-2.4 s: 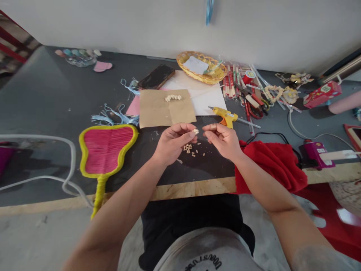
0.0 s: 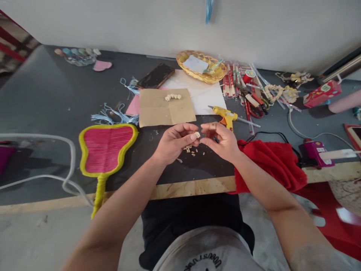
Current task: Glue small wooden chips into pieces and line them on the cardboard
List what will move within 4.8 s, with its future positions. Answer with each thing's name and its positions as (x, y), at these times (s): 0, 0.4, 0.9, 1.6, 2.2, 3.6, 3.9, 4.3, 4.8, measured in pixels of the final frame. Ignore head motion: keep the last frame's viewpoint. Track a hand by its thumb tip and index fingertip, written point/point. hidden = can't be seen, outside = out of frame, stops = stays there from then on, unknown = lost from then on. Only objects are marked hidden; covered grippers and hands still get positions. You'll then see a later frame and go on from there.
right hand: (200, 141)/(200, 127) (200, 142)/(199, 137) (198, 140)/(196, 133) (199, 138)/(196, 134) (200, 138)/(198, 132) (199, 139)/(198, 131) (199, 139)/(199, 136) stops

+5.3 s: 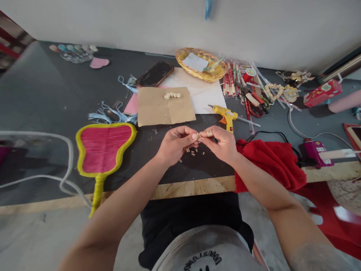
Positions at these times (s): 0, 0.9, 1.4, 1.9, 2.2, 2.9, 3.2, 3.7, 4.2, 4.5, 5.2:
small cluster of glued wooden chips: (199, 135) (198, 133) (196, 131) (197, 133) (188, 125) (191, 129) (197, 134) (198, 135) (198, 134) (199, 135) (196, 131)
left hand: (200, 136)/(196, 136) (198, 135)/(196, 132) (197, 132)/(195, 130) (196, 132)/(195, 131) (190, 126)/(188, 124) (192, 129)/(193, 126) (198, 134)/(195, 130) (199, 137)/(198, 134) (197, 133)/(198, 136) (198, 135)/(199, 135) (196, 133)/(196, 130)
right hand: (199, 139)/(200, 140) (201, 141)/(201, 130) (202, 140)/(201, 129) (204, 132)/(202, 133) (203, 134)/(200, 134) (202, 134)/(198, 133) (200, 138)/(196, 133) (199, 137)/(199, 134) (201, 136)/(200, 135) (202, 134)/(201, 134) (206, 136)/(196, 130)

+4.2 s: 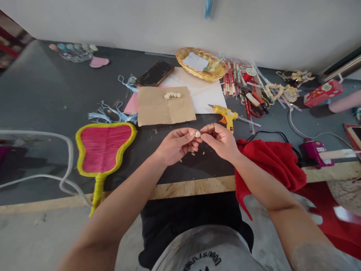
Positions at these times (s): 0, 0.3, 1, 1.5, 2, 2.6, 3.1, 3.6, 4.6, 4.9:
small cluster of glued wooden chips: (198, 134) (199, 135) (196, 131) (194, 129) (191, 127) (198, 133) (199, 136) (201, 136) (196, 133) (199, 135)
left hand: (197, 133)/(199, 136) (199, 135)/(200, 135) (197, 133)/(196, 129) (194, 131)/(194, 128) (191, 128)/(191, 126) (200, 138)/(197, 130) (202, 140)/(196, 131) (200, 140)/(197, 129) (196, 134)/(196, 128) (200, 137)/(197, 131)
right hand: (201, 136)/(201, 134) (202, 134)/(202, 134) (206, 136)/(197, 130) (208, 136)/(196, 128) (208, 136)/(195, 128) (204, 136)/(205, 123) (200, 141)/(199, 127) (201, 140)/(200, 128) (202, 138)/(201, 131) (201, 137)/(200, 136)

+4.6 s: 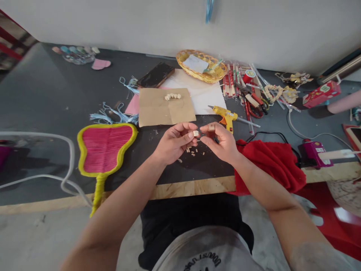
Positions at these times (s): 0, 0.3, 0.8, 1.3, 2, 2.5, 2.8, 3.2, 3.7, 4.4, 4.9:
left hand: (196, 135)/(196, 129) (200, 137)/(197, 131) (202, 142)/(199, 135) (197, 134)/(197, 129) (200, 137)/(199, 133) (201, 139)/(199, 133) (201, 140)/(199, 134) (202, 139)/(200, 135) (201, 140)/(199, 133) (201, 139)/(202, 135) (202, 140)/(200, 138)
right hand: (202, 139)/(201, 131) (201, 137)/(200, 136) (203, 136)/(203, 139) (224, 120)/(224, 134) (200, 136)/(202, 138) (207, 130)/(210, 136) (201, 135)/(202, 136) (205, 133)/(206, 138) (203, 137)/(203, 127) (202, 141)/(199, 137) (201, 142)/(198, 140)

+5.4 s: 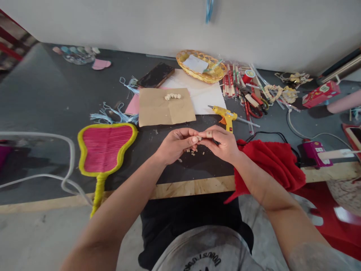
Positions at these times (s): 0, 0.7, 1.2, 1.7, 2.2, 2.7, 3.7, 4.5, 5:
right hand: (200, 142)/(198, 137) (201, 142)/(199, 139) (199, 145)/(198, 129) (200, 138)/(200, 137) (201, 138)/(200, 135) (200, 138)/(198, 136) (199, 140)/(198, 133) (200, 139)/(198, 137) (203, 140)/(197, 131)

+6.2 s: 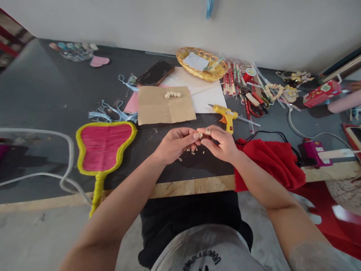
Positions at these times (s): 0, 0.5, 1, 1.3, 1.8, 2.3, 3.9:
small cluster of glued wooden chips: (200, 135) (201, 135) (200, 135) (200, 137) (188, 124) (180, 118) hidden
left hand: (200, 135)/(199, 139) (200, 136)/(200, 139) (201, 138)/(200, 139) (201, 139)/(198, 142) (191, 128)/(190, 126) (182, 121)/(181, 121) unknown
right hand: (203, 141)/(196, 132) (202, 138)/(201, 135) (201, 139)/(199, 135) (200, 139)/(197, 137) (220, 123)/(214, 121) (212, 147)/(215, 149) (206, 131)/(202, 132)

